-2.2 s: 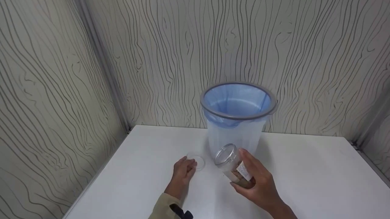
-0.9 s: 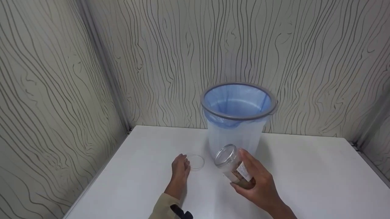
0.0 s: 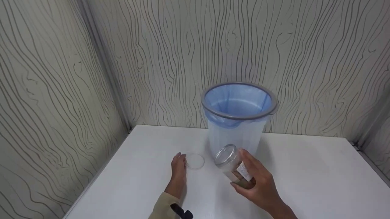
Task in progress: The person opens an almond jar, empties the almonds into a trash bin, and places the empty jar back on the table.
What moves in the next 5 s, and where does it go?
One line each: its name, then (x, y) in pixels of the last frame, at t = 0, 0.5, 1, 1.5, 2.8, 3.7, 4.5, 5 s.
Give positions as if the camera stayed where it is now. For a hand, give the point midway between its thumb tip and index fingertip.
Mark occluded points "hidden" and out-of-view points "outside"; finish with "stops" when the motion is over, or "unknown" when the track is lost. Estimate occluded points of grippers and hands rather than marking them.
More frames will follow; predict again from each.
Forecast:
left hand: (187, 159) (187, 158) (187, 158) (187, 157) (187, 123) (204, 93) (217, 99) (215, 101)

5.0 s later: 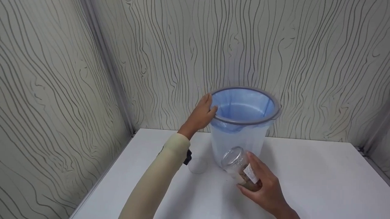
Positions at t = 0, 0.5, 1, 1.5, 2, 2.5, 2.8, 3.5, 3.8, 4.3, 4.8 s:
clear plastic jar with white label: (241, 168) (242, 168) (243, 168) (246, 166) (249, 163) (251, 162) (253, 160) (258, 158) (261, 156) (264, 152) (265, 145)
right hand: (247, 175) (248, 175) (250, 175) (252, 174) (254, 171) (257, 169) (259, 168) (265, 166) (267, 164) (272, 160) (273, 153)

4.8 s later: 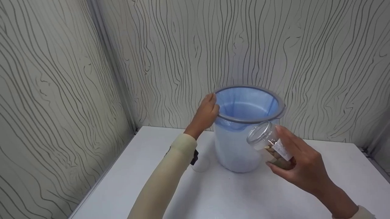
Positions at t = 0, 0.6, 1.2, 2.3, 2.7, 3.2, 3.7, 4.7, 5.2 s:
clear plastic jar with white label: (270, 144) (271, 137) (273, 131) (271, 119) (270, 115) (272, 112) (276, 106) (279, 103) (280, 103)
right hand: (278, 152) (278, 144) (279, 138) (277, 128) (277, 123) (279, 119) (283, 115) (286, 110) (288, 110)

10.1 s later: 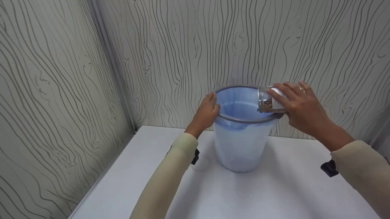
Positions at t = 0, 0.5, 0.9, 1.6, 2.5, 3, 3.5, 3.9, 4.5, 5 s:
clear plastic jar with white label: (273, 100) (271, 100) (271, 100) hidden (265, 101) (264, 101) (263, 101) (263, 99) (263, 94) (263, 95)

